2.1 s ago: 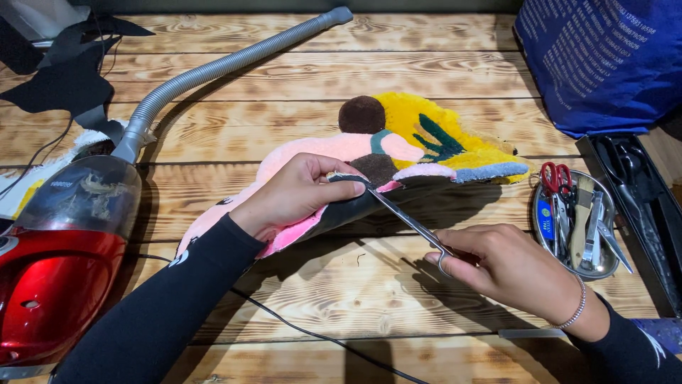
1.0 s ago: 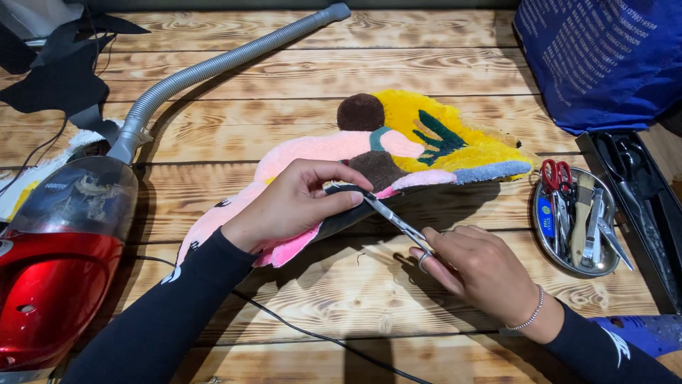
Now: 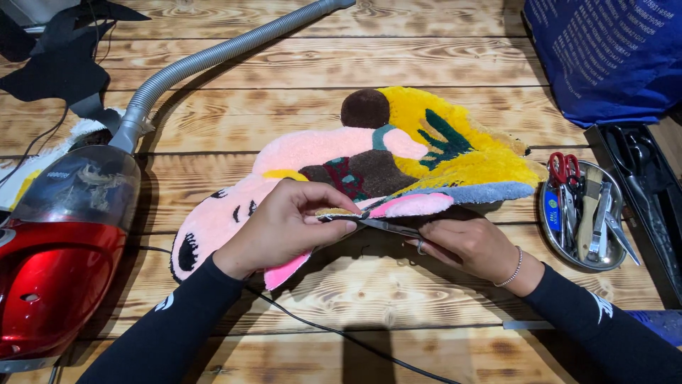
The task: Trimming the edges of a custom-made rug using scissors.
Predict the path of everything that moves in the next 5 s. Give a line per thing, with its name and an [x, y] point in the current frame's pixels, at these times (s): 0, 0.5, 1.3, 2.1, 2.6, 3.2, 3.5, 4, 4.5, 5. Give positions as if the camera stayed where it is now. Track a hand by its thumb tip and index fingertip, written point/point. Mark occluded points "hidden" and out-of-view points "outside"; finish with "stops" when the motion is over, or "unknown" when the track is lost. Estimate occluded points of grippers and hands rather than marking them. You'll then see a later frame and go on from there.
silver metal scissors: [396, 228] [394, 228] [403, 215] [408, 220] [408, 223] stops
left hand: [350, 230]/[357, 216] [349, 216]/[356, 207] [352, 199]/[359, 190] [354, 199]/[362, 192] [355, 198]/[362, 191] [357, 199]/[365, 192] [358, 200]/[366, 193] [358, 204]/[366, 196] stops
right hand: [423, 249]/[424, 234] [414, 256]/[416, 235] [427, 244]/[426, 225] [435, 253]/[428, 235] [435, 258]/[423, 239] [429, 270]/[425, 248] [432, 260]/[427, 236] [435, 261]/[429, 230] [441, 258]/[431, 239] [439, 261]/[428, 241]

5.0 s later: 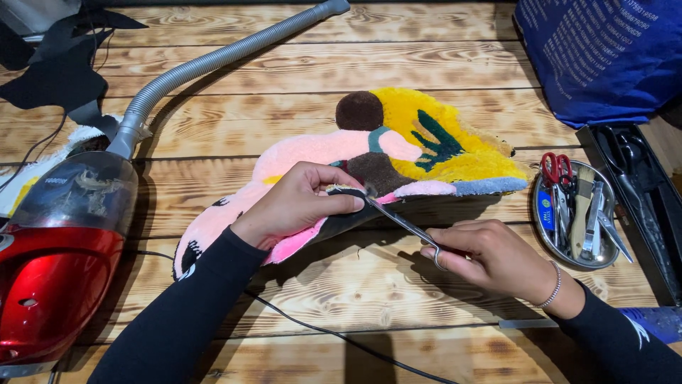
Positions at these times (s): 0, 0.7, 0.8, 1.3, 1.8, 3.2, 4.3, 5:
silver metal scissors: [407, 225] [406, 224] [406, 225] [410, 230] [412, 234] [411, 234] [412, 240] [414, 244]
left hand: [358, 206]/[365, 199] [360, 211]/[372, 193] [362, 213]/[372, 200] [362, 215]/[369, 207] [363, 217]/[371, 209] [368, 231]/[372, 220] [367, 240]/[372, 229] [370, 240]/[370, 230]
right hand: [436, 259]/[425, 240] [431, 255]/[431, 232] [434, 254]/[432, 232] [438, 263]/[433, 237] [442, 266]/[430, 252] [444, 259]/[445, 249] [454, 263]/[456, 245] [445, 273]/[459, 261]

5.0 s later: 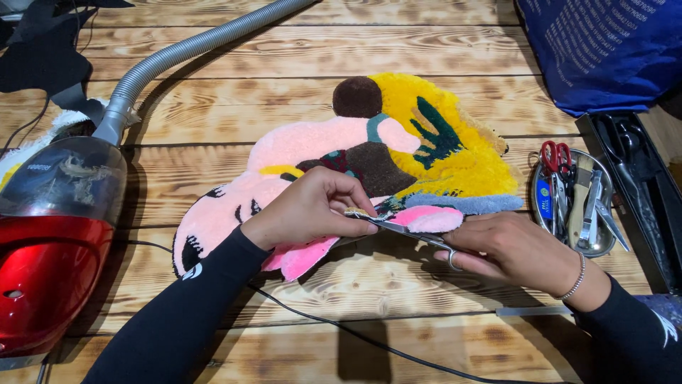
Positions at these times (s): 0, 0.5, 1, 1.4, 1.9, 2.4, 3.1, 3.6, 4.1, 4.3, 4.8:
silver metal scissors: [416, 236] [414, 236] [415, 234] [415, 233] [416, 232] [417, 232] [414, 232] [414, 233] [427, 190] [396, 176] [421, 199]
left hand: [371, 232]/[370, 222] [374, 233]/[376, 221] [373, 230]/[376, 217] [374, 231]/[378, 218] [376, 232]/[379, 220] [377, 234]/[380, 222] [376, 235]/[375, 222] [376, 236]/[377, 223] [373, 252]/[377, 230] [376, 253]/[376, 234] [374, 227]/[375, 219]
right hand: [447, 265]/[461, 253] [449, 269]/[451, 256] [450, 270]/[452, 252] [447, 265]/[466, 254] [451, 264]/[463, 249] [455, 260]/[456, 245] [450, 265]/[454, 249] [452, 261]/[449, 247] [454, 232]/[444, 229] [419, 212]/[412, 203] [432, 237]/[421, 246]

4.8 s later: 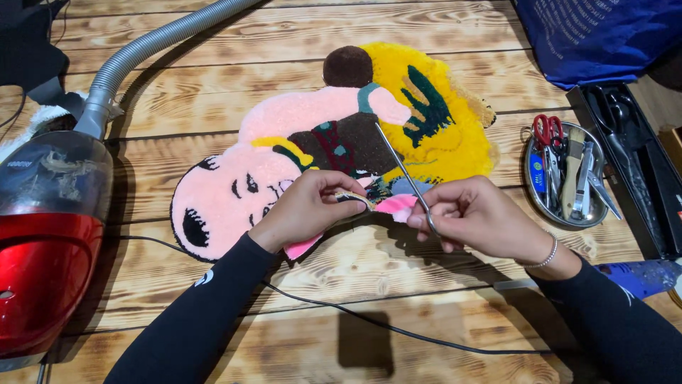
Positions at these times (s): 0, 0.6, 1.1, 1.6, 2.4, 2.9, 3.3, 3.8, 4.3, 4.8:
silver metal scissors: [408, 179] [369, 211] [364, 217] [366, 213] [407, 210] [421, 164] [415, 172] [413, 174] stops
left hand: [362, 210]/[364, 202] [363, 196]/[368, 193] [361, 197]/[368, 191] [362, 198]/[368, 193] [373, 228]/[373, 210] [375, 266]/[370, 233] [389, 274]/[379, 228] [384, 281]/[380, 232] [386, 260]/[376, 228] [379, 272]/[364, 256]
right hand: [421, 217]/[410, 226] [370, 252]/[377, 195] [368, 252]/[371, 198] [368, 252]/[373, 194] [394, 249]/[387, 211] [412, 191]/[408, 202] [406, 197]/[401, 205] [406, 197]/[401, 207] [406, 200]/[402, 209] [407, 203]/[402, 212]

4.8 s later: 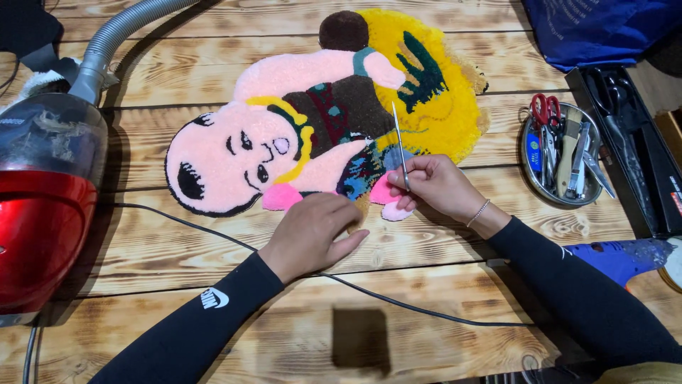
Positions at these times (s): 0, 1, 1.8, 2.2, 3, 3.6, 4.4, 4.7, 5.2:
silver metal scissors: [401, 148] [424, 163] [380, 166] [384, 152] [377, 168] [373, 169] [417, 138] [405, 158] [393, 166]
left hand: [364, 240]/[350, 225] [344, 206]/[358, 184] [350, 192]/[354, 176] [348, 197]/[353, 178] [349, 197]/[353, 178] [349, 197]/[354, 176] [354, 181]/[368, 149] [354, 180]/[360, 163] [350, 172]/[357, 161]
right hand: [395, 174]/[391, 185] [398, 215]/[394, 203] [374, 183]/[371, 183] [377, 173]/[373, 169] [371, 187]/[368, 184] [370, 187]/[370, 188] [432, 177]/[417, 167] [429, 188]/[432, 160] [427, 189]/[418, 163]

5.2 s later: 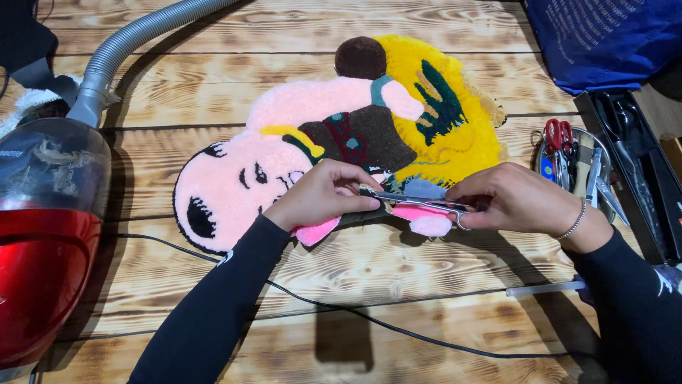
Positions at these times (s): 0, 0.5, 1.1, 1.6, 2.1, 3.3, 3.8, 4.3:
left hand: [375, 208]/[381, 196] [375, 207]/[377, 192] [373, 210]/[371, 199] [373, 213]/[366, 205] [372, 214]/[364, 207] [369, 213]/[361, 204] [370, 213]/[361, 205] [372, 215]/[374, 197]
right hand: [455, 226]/[444, 198] [451, 226]/[441, 197] [457, 226]/[442, 199] [454, 225]/[439, 196] [455, 226]/[437, 199] [451, 231]/[435, 208] stops

